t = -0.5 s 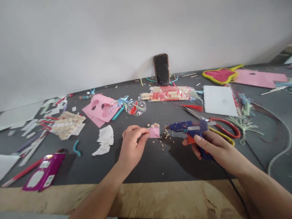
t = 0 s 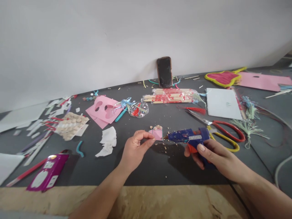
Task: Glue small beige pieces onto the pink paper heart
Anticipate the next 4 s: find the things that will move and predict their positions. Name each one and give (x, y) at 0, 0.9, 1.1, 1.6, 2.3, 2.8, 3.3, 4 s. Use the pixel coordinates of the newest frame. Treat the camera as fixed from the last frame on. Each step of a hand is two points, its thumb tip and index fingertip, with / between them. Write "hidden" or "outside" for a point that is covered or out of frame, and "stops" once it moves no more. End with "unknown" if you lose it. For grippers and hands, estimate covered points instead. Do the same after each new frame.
blue hot glue gun: (193, 138) (191, 140) (191, 140) (190, 140) (190, 142) (194, 144) (194, 146) (193, 147)
left hand: (152, 139)/(153, 139) (157, 141)/(153, 138) (158, 142)/(154, 137) (158, 141)/(153, 134) (158, 140)/(152, 133) (157, 138)/(150, 133) stops
right hand: (195, 144)/(190, 151) (194, 149)/(188, 158) (193, 149)/(187, 157) (193, 149)/(187, 157) (192, 153)/(185, 156) (192, 158)/(186, 155) (190, 159)/(184, 157) (190, 161)/(185, 157)

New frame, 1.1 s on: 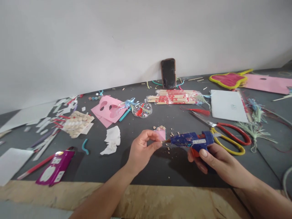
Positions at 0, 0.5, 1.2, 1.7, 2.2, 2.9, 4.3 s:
blue hot glue gun: (195, 141) (194, 141) (194, 143) (198, 145) (198, 147) (197, 148) (231, 142)
right hand: (197, 150)/(191, 158) (198, 151)/(191, 159) (196, 154)/(189, 158) (196, 159)/(189, 156) (194, 160)/(188, 158) (194, 162)/(188, 159) (237, 150)/(238, 151)

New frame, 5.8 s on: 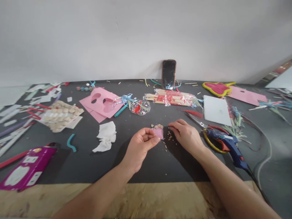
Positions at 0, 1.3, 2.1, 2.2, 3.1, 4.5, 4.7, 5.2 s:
left hand: (160, 138)/(155, 134) (163, 139)/(157, 135) (164, 140)/(157, 136) (163, 139)/(157, 135) (159, 139)/(156, 133) (160, 147)/(162, 148) (159, 149)/(161, 151) (153, 141)/(156, 141)
right hand: (173, 127)/(169, 126) (165, 139)/(161, 141) (166, 140)/(161, 143) (165, 141)/(161, 139) (166, 138)/(165, 141) (200, 127)/(192, 123) (233, 143)/(226, 136) (247, 162)/(247, 158)

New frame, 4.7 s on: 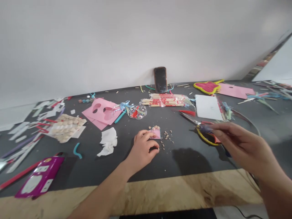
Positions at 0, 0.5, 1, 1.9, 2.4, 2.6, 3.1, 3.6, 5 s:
blue hot glue gun: (211, 131) (211, 131) (223, 136) (232, 145) (234, 145) (235, 145) (233, 145) (234, 146) (231, 145)
left hand: (157, 148)/(159, 149) (151, 141)/(154, 141) (151, 139)/(154, 141) (150, 137)/(153, 141) (152, 141)/(156, 140) (146, 141)/(151, 142) (150, 141)/(150, 150) (154, 140)/(161, 148) (163, 134)/(165, 135)
right hand: (216, 132)/(211, 128) (238, 150)/(239, 147) (217, 138)/(223, 141) (218, 142)/(216, 144) (215, 144)/(213, 144) (215, 144)/(212, 145) (214, 145)/(210, 148) (213, 146)/(210, 149) (212, 147)/(209, 149)

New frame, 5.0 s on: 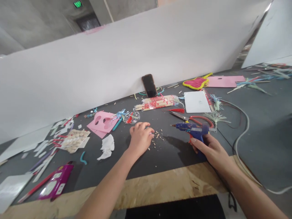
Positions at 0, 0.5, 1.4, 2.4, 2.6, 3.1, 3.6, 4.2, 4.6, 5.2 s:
blue hot glue gun: (195, 131) (194, 131) (182, 144) (181, 147) (182, 147) (181, 146) (180, 146) (179, 147) (182, 146) (183, 144)
left hand: (152, 134)/(154, 134) (156, 131)/(157, 134) (153, 139)/(153, 140) (154, 141)/(152, 140) (153, 140)/(151, 139) (154, 142)/(153, 142) (154, 141)/(155, 142) (153, 142)/(155, 142) (151, 140)/(151, 142) (151, 140)/(152, 140)
right hand: (191, 137)/(191, 140) (190, 138)/(191, 139) (183, 153)/(178, 155) (181, 157)/(178, 156) (182, 157)/(178, 155) (182, 156)/(178, 155) (181, 156)/(178, 156) (179, 157)/(177, 156) (181, 155)/(178, 155) (183, 152)/(179, 153)

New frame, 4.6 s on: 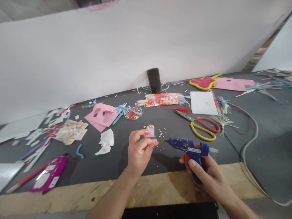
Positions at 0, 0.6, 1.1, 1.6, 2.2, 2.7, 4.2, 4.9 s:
blue hot glue gun: (191, 150) (192, 148) (193, 150) (192, 150) (192, 150) (192, 150) (186, 135) (186, 135)
small beige piece: (158, 142) (158, 141) (157, 139) (159, 141) (159, 141) (159, 142) (139, 129) (153, 137)
left hand: (155, 140)/(156, 142) (156, 140)/(156, 140) (156, 139)/(157, 141) (158, 140)/(159, 144) (158, 140)/(159, 144) (157, 140)/(158, 145) (139, 129)/(142, 131) (153, 137)/(153, 138)
right hand: (189, 159)/(184, 158) (191, 157)/(185, 156) (191, 159)/(185, 159) (190, 161)/(184, 160) (189, 161)/(183, 160) (190, 161)/(184, 159) (153, 135)/(150, 136) (157, 137)/(150, 136)

